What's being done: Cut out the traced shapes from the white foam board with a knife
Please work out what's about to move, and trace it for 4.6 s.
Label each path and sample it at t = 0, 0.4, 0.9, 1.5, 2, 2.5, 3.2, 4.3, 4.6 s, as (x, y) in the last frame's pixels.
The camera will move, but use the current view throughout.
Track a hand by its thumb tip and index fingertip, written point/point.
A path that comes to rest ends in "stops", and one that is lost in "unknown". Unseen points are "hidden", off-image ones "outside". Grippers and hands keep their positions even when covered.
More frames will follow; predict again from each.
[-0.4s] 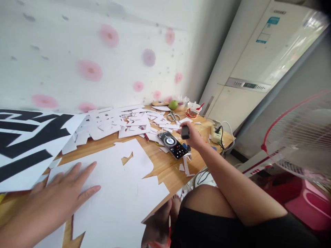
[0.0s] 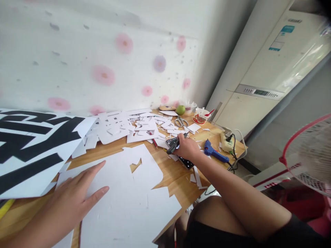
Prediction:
white foam board with cut-outs: (122, 196) (122, 196) (122, 196) (122, 196) (122, 196) (119, 212) (120, 215) (118, 215) (117, 216)
black utility knife: (174, 145) (174, 145) (173, 145) (175, 143) (204, 131) (197, 150) (165, 149) (164, 163) (163, 163)
left hand: (102, 183)/(100, 163) (98, 181)/(97, 162) (100, 178)/(98, 161) (101, 179)/(99, 161) (100, 177)/(101, 164) (118, 200)/(125, 182) (138, 202)/(142, 178) (142, 204)/(144, 177) (141, 204)/(144, 177)
right hand: (169, 151)/(178, 140) (168, 151)/(178, 141) (169, 150)/(177, 140) (170, 148)/(177, 139) (189, 129)/(194, 124) (179, 149)/(172, 140) (148, 154)/(150, 150) (146, 166)/(149, 160) (146, 167)/(148, 162)

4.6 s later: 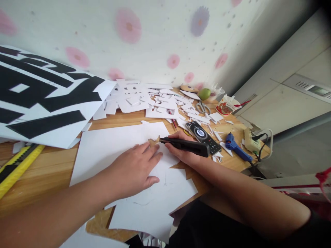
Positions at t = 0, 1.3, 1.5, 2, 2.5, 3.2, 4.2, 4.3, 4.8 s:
black utility knife: (185, 145) (193, 156) (193, 155) (197, 154) (194, 144) (187, 135) stops
left hand: (157, 177)/(160, 154) (155, 176)/(160, 154) (156, 178)/(160, 155) (143, 157)/(152, 156) (147, 165)/(157, 153) (150, 172)/(158, 154) stops
right hand: (165, 145)/(168, 141) (174, 157)/(175, 154) (173, 157)/(175, 153) (176, 152)/(177, 148) (174, 144)/(173, 136) (172, 142)/(170, 137) stops

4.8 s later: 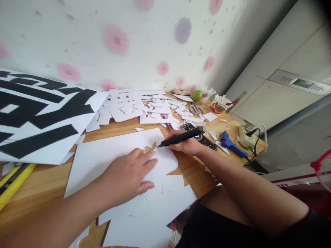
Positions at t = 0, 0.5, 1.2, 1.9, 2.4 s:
white foam board with cut-outs: (129, 192) (129, 192) (130, 191) (129, 192) (125, 181)
black utility knife: (181, 137) (181, 139) (181, 138) (183, 141) (187, 148)
left hand: (148, 182)/(155, 163) (153, 183)/(156, 161) (153, 184)/(156, 161) (155, 184)/(156, 160) (151, 179)/(156, 159)

